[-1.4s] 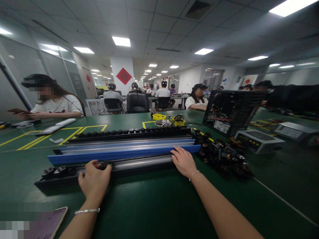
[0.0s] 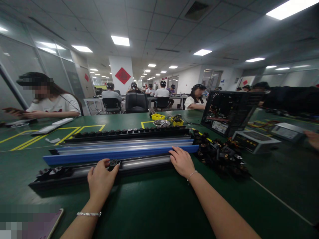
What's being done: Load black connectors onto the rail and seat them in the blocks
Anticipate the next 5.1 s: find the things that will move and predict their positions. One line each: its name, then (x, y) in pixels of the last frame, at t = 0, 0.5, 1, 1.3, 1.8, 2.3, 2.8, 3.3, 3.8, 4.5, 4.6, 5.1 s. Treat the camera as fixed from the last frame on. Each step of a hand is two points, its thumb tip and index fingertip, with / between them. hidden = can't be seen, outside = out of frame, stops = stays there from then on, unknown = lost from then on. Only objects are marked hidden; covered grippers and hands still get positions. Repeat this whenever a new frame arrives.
black connector with metal top: (113, 165) (114, 165) (119, 164) (119, 163) (123, 163) (134, 162) (143, 161) (146, 160) (155, 158) (158, 158) (158, 158) (160, 157)
left hand: (117, 164)/(109, 160) (119, 164)/(111, 163) (120, 165)/(115, 163) (121, 166)/(117, 162) (123, 166)/(120, 162) (130, 170)/(130, 164) (136, 177)/(140, 164) (135, 178)/(139, 166) (130, 169)/(129, 162) (131, 168)/(131, 162) stops
right hand: (172, 156)/(169, 152) (172, 156)/(169, 152) (172, 156)/(169, 152) (172, 156)/(169, 152) (172, 156)/(169, 152) (172, 156)/(169, 152) (143, 163)/(147, 152) (145, 161)/(146, 156) (155, 159)/(155, 156) (156, 158)/(157, 158) (156, 158)/(157, 158) (159, 158)/(160, 158)

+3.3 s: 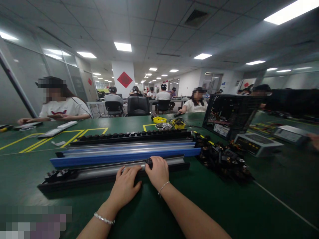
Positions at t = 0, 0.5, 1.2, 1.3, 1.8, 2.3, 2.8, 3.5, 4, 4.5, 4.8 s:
black connector with metal top: (149, 163) (157, 161) (160, 161) (160, 161) (162, 160) (166, 159) (176, 157) (193, 154) (198, 153) hidden hidden
left hand: (138, 181)/(142, 169) (133, 172)/(132, 165) (134, 171)/(133, 165) (134, 171)/(133, 165) (134, 171)/(133, 167) (134, 171)/(133, 168) (134, 172)/(132, 171) (134, 172)/(131, 172) (134, 171)/(132, 171) (120, 165)/(116, 160) (90, 165)/(77, 165)
right hand: (147, 164)/(149, 159) (157, 162)/(158, 159) (159, 161)/(159, 160) (159, 161)/(159, 161) (161, 161)/(162, 161) (164, 160)/(167, 160) (174, 158)/(177, 157) (192, 153)/(195, 151) (199, 154)/(197, 151) (178, 156)/(174, 155) (178, 156)/(175, 156)

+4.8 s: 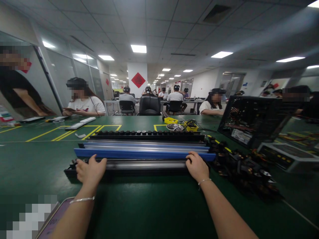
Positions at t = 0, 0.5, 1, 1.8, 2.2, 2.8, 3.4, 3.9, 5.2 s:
black connector with metal top: (89, 162) (93, 162) (94, 163) (97, 163) (104, 164) (108, 165) (114, 163) (120, 163) (136, 162)
left hand: (106, 157)/(95, 156) (100, 159)/(91, 159) (99, 160)/(91, 161) (105, 161)/(98, 160) (109, 161)/(103, 161) (112, 163)/(106, 160) (119, 164)/(115, 161) (124, 164)/(122, 161) (142, 168)/(141, 161)

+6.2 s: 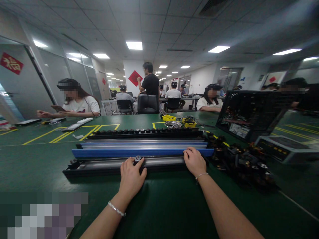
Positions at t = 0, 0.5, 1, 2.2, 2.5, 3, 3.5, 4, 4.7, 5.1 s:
black connector with metal top: (138, 160) (139, 160) (144, 159) (153, 161) (156, 160) (158, 159) (163, 159) (169, 158) (177, 156) (179, 155)
left hand: (143, 168)/(142, 159) (144, 169)/(144, 159) (146, 170)/(147, 160) (148, 176)/(150, 160) (149, 177)/(153, 162) (149, 178)/(154, 163) (148, 177)/(153, 162) (148, 176)/(152, 162) stops
right hand: (186, 153)/(183, 153) (186, 153)/(183, 153) (186, 153)/(183, 153) (154, 166)/(152, 156) (156, 164)/(154, 155) (158, 161)/(156, 157) (164, 161)/(162, 156) (167, 159)/(167, 154) (176, 158)/(177, 152) (179, 157)/(180, 155)

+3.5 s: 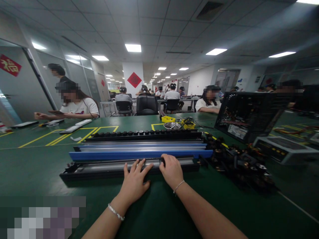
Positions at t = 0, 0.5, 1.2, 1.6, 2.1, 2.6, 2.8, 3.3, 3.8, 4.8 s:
black connector with metal top: (162, 161) (168, 160) (176, 158) (178, 157) (182, 157) (185, 156) (188, 156) (194, 155) (202, 154) hidden
left hand: (147, 180)/(152, 164) (147, 179)/(151, 164) (147, 177)/(149, 162) (147, 177)/(149, 164) (147, 177)/(148, 166) (147, 177)/(148, 166) (147, 176)/(148, 166) (146, 176)/(148, 166) (146, 176)/(148, 166) (131, 163)/(129, 153)
right hand: (163, 163)/(161, 158) (166, 161)/(166, 156) (175, 159)/(176, 154) (178, 159)/(179, 157) (180, 159)/(184, 153) (183, 159)/(187, 152) (188, 158)/(190, 151) (192, 157)/(194, 150) (199, 156)/(201, 151) (204, 155)/(203, 158)

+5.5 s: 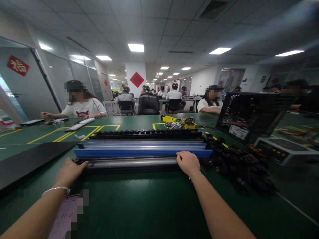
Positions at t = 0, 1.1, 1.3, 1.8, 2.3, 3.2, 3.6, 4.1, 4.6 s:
black connector with metal top: (78, 161) (96, 160) (99, 159) (105, 159) (112, 160) (129, 159) (135, 159) (139, 160) (143, 160)
left hand: (85, 158)/(74, 158) (100, 160)/(91, 163) (105, 160)/(96, 162) (112, 159)/(101, 162) (117, 160)/(108, 166) (134, 161)/(125, 166) (140, 160)/(131, 164) (143, 159)/(135, 164) (146, 161)/(140, 163)

